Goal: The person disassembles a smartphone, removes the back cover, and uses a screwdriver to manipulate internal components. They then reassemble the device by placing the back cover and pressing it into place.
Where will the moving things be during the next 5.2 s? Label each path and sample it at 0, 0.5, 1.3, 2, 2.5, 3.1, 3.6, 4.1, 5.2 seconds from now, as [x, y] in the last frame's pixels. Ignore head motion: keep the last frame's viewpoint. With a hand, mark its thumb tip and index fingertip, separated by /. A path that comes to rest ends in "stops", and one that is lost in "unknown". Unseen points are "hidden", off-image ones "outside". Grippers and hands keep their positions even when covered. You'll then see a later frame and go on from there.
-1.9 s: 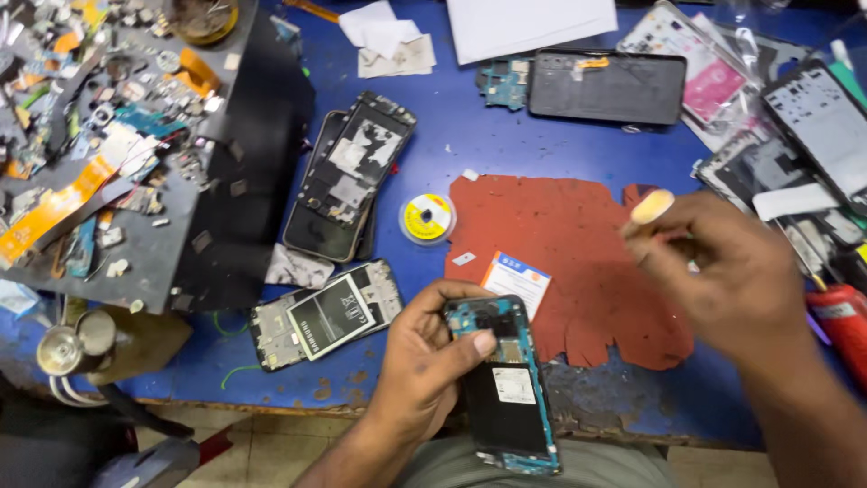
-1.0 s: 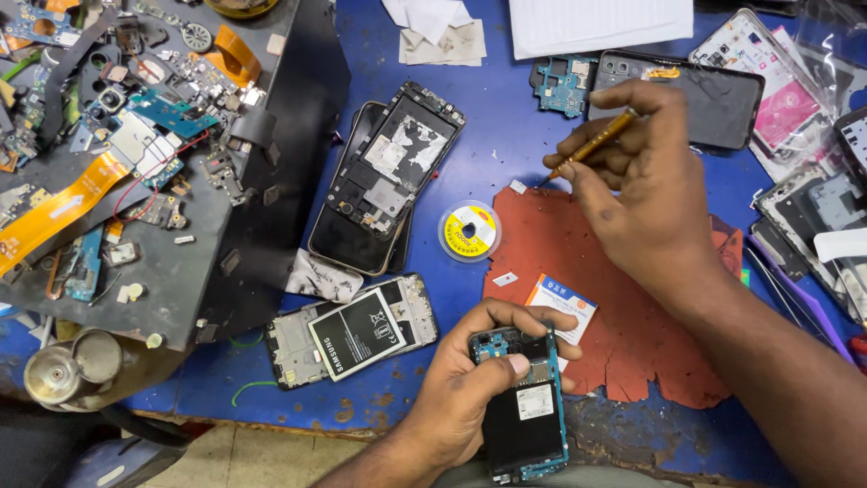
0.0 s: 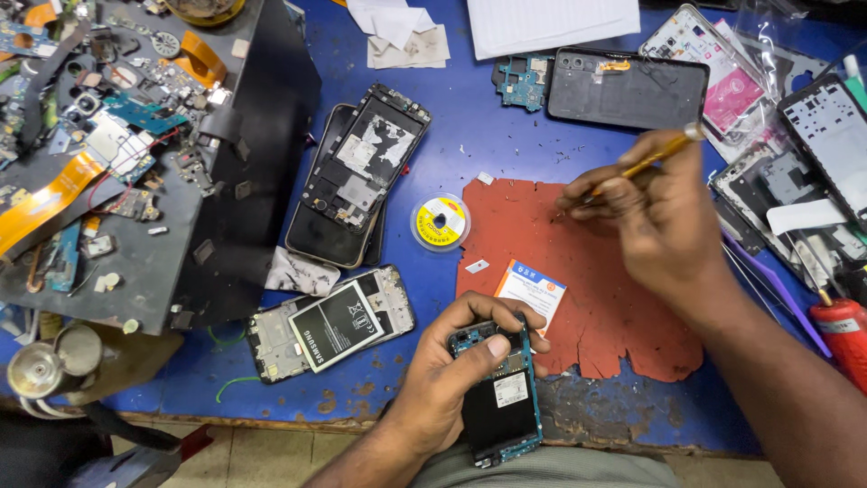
black smartphone with exposed blue circuit board: [496, 393] [494, 397] [535, 392] [536, 395] [531, 396] [531, 394] [536, 394] [534, 391] [527, 393]
gold precision screwdriver: [637, 168] [649, 189] [666, 302] [667, 349] [669, 334] [665, 344] [636, 363] [589, 362] [535, 337]
left hand: [503, 344]/[512, 331] [504, 355]/[511, 339] [561, 341]/[570, 323] [556, 343]/[555, 334] [557, 348]/[555, 336] [561, 353]/[556, 332] [505, 322]/[549, 292] [506, 319]/[549, 291] [494, 317]/[535, 284]
right hand: [610, 176]/[627, 158] [619, 203]/[680, 156] [640, 321]/[715, 264] [621, 357]/[709, 321] [636, 348]/[716, 305] [627, 353]/[709, 317] [593, 377]/[652, 346] [558, 366]/[601, 347] [539, 353]/[577, 334]

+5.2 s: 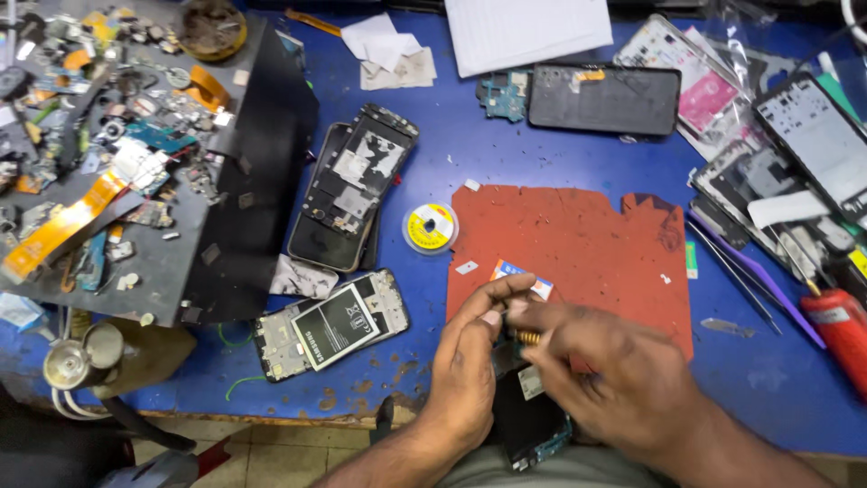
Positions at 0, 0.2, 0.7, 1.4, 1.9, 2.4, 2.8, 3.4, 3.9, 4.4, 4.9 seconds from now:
black smartphone with exposed blue circuit board: [526, 393] [526, 391] [514, 352] [537, 284] [538, 289] [772, 338] [728, 336] [712, 341] [739, 326] [784, 262] [740, 279]
gold precision screwdriver: [528, 336] [533, 338] [645, 332] [641, 328] [649, 324] [659, 320] stops
white and silver phone back frame: [677, 75] [677, 75] [677, 75] [677, 75] [677, 75] [677, 75] [672, 88] [660, 43] outside [578, 208] [585, 248]
left hand: [491, 320]/[530, 287] [494, 321]/[532, 285] [455, 264]/[501, 244] [549, 363]/[541, 305] [532, 354]/[535, 292] [605, 250]/[595, 244] [636, 38]/[626, 22] outside outside [487, 203]/[500, 173] [524, 285]/[516, 238]
right hand: [533, 351]/[566, 329] [531, 354]/[562, 327] [616, 356]/[595, 331] [592, 343]/[577, 319] [636, 313]/[642, 287] [761, 334]/[775, 311] [756, 349]/[704, 275] [748, 358]/[683, 280] [759, 363]/[702, 265] [773, 303]/[769, 212] [765, 310]/[714, 219]

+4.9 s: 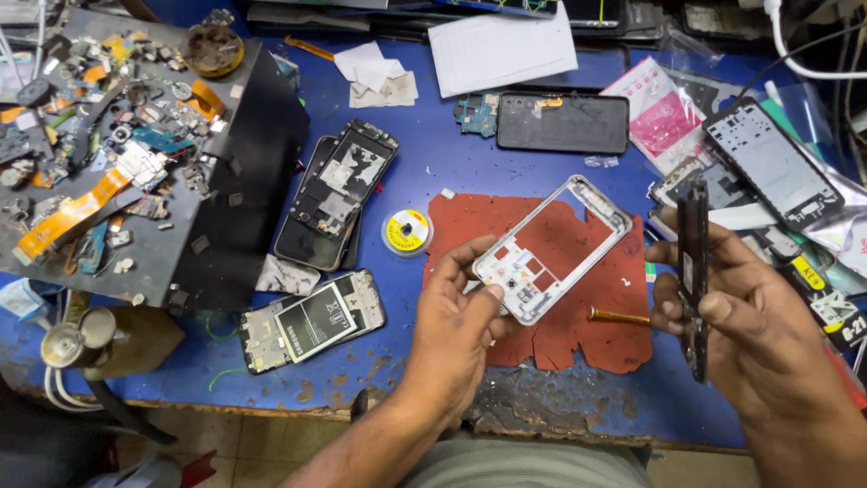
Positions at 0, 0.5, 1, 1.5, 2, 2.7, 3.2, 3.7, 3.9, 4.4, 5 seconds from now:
black smartphone with exposed blue circuit board: [694, 278] [717, 270] [679, 259] [600, 259] [579, 275] [610, 300] [587, 302] [589, 284] [563, 289] [559, 303] [550, 292]
white and silver phone back frame: [553, 249] [566, 262] [568, 257] [575, 229] [557, 252] [595, 277] [572, 279] [582, 280] [559, 287] [556, 300] [546, 288]
left hand: [498, 285]/[492, 242] [496, 292]/[511, 251] [502, 293]/[513, 253] [513, 301]/[525, 254] [525, 302]/[539, 262] [553, 314]/[566, 286] [561, 306]/[568, 284] [521, 267]/[518, 233] [480, 252]/[490, 223] [473, 260]/[489, 237] [457, 260]/[491, 225]
right hand: [711, 304]/[673, 225] [738, 278]/[753, 233] [701, 276]/[757, 190] [608, 282]/[673, 205] [593, 289]/[646, 212] [637, 275]/[629, 243] unknown

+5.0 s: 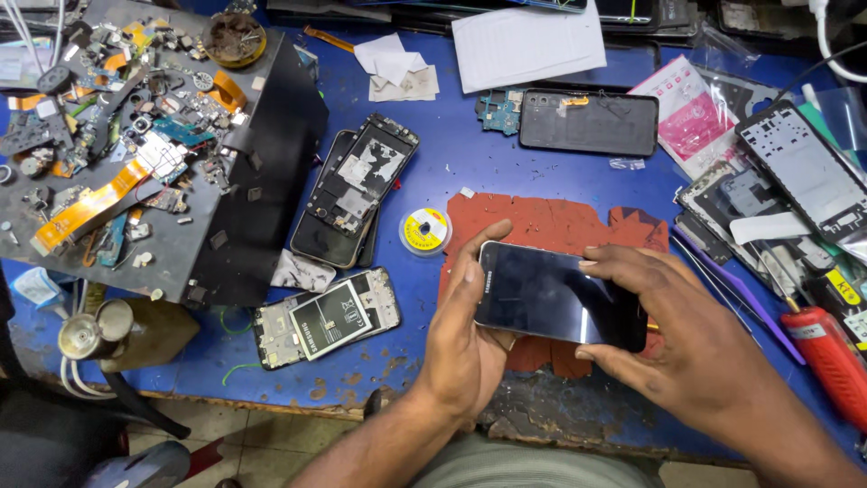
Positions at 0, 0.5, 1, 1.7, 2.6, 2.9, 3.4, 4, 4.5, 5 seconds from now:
black smartphone with exposed blue circuit board: [561, 297] [643, 235] [579, 283] [544, 301] [544, 313] [543, 311] [556, 310] [563, 314] [543, 299] [594, 289]
white and silver phone back frame: [558, 294] [552, 295] [551, 295] [542, 301] [544, 313] [543, 311] [556, 308] [564, 306] [543, 292] [596, 278]
left hand: [467, 261]/[503, 227] [455, 260]/[494, 236] [469, 264]/[492, 236] [463, 268]/[485, 246] [480, 279]/[501, 254] [487, 279]/[504, 254] [506, 280]/[503, 256] [525, 304]/[528, 281] [530, 303]/[526, 265] [556, 292]/[561, 267]
right hand: [584, 358]/[590, 265] [670, 315]/[676, 224] [600, 356]/[639, 261] [567, 365]/[583, 289] [613, 314]/[600, 290] [609, 317]/[599, 294] [610, 316]/[608, 296] [573, 313]/[573, 288] [592, 302]/[594, 285] [616, 295]/[613, 263]

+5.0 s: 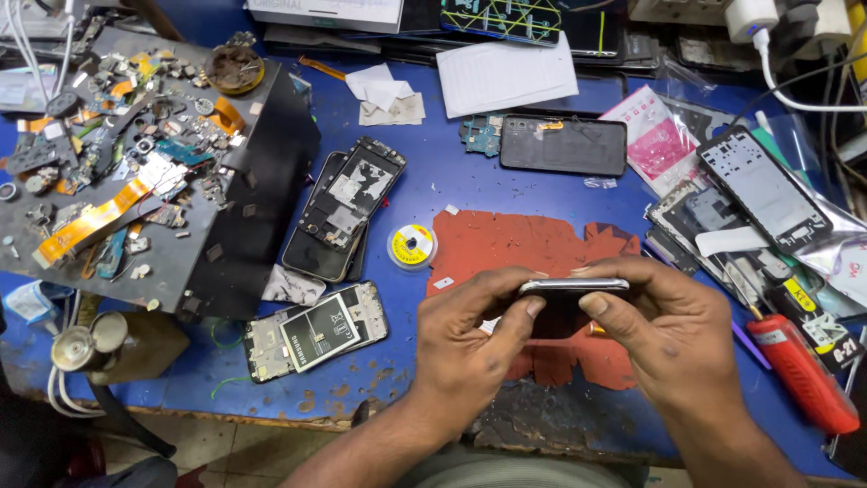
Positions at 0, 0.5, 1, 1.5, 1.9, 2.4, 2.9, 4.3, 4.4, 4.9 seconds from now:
black smartphone with exposed blue circuit board: [572, 301] [573, 314] [569, 319] [564, 307] [568, 332] [550, 334] [538, 317] [551, 342] [542, 344] [535, 356]
white and silver phone back frame: [573, 290] [575, 305] [569, 316] [568, 300] [568, 320] [550, 328] [538, 314] [551, 335] [542, 340] [532, 347]
left hand: [535, 303]/[539, 280] [545, 313]/[554, 294] [519, 314]/[540, 299] [528, 312]/[526, 290] [547, 326]/[547, 302] [522, 311]/[524, 294] [518, 296]/[522, 279] [529, 342]/[525, 322] stops
right hand: [594, 307]/[590, 277] [588, 317]/[586, 294] [578, 333]/[585, 305] [614, 312]/[616, 287] [593, 330]/[595, 308] [573, 328]/[567, 304] [577, 321]/[577, 288] [576, 349]/[583, 325] [574, 351]/[582, 329] [559, 366]/[555, 331]

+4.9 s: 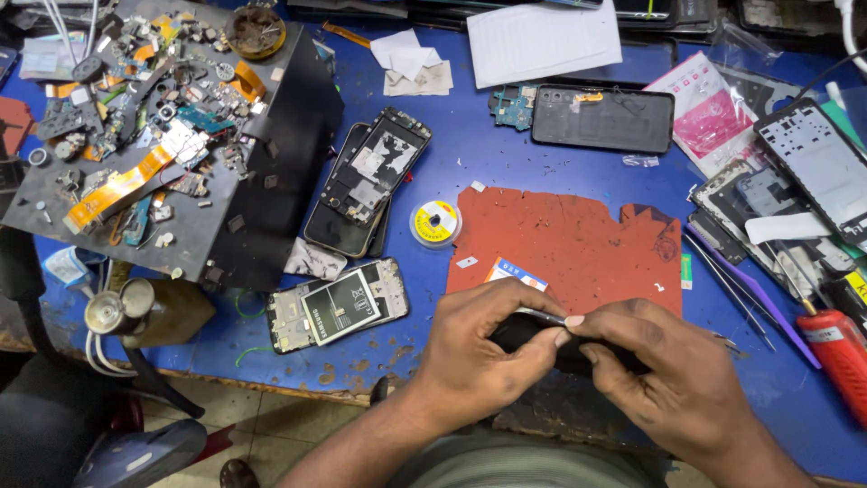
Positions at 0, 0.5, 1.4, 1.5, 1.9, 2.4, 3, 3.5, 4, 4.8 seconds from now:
black smartphone with exposed blue circuit board: [562, 342] [569, 346] [565, 346] [568, 340] [577, 322] [573, 370] [559, 432] [593, 313] [538, 327] [563, 320]
gold precision screwdriver: [676, 332] [676, 332] [676, 332] [676, 332] [676, 332] [676, 332] [676, 332] hidden hidden [784, 296]
white and silver phone back frame: [559, 332] [569, 337] [565, 346] [568, 340] [572, 322] [573, 370] [559, 432] [593, 313] [538, 327] [563, 320]
white, orange and blue phone battery: [515, 275] [515, 275] [515, 275] [515, 275] [515, 275] [515, 275] [515, 275] [478, 302] [438, 293] [438, 293]
left hand: [560, 332]/[558, 311] [566, 335]/[556, 310] [566, 313]/[551, 290] [559, 316]/[556, 294] [572, 321]/[563, 263] [564, 349]/[581, 268] [490, 336]/[484, 288] [471, 327]/[478, 274] [522, 374]/[522, 303] [548, 367]/[559, 285]
right hand: [586, 353]/[584, 316] [593, 354]/[597, 322] [603, 297]/[609, 281] [613, 293]/[616, 280] [596, 313]/[579, 285] [590, 328]/[561, 295] [600, 472]/[584, 440] [597, 341]/[588, 325] [631, 354]/[613, 325] [767, 312]/[829, 286]

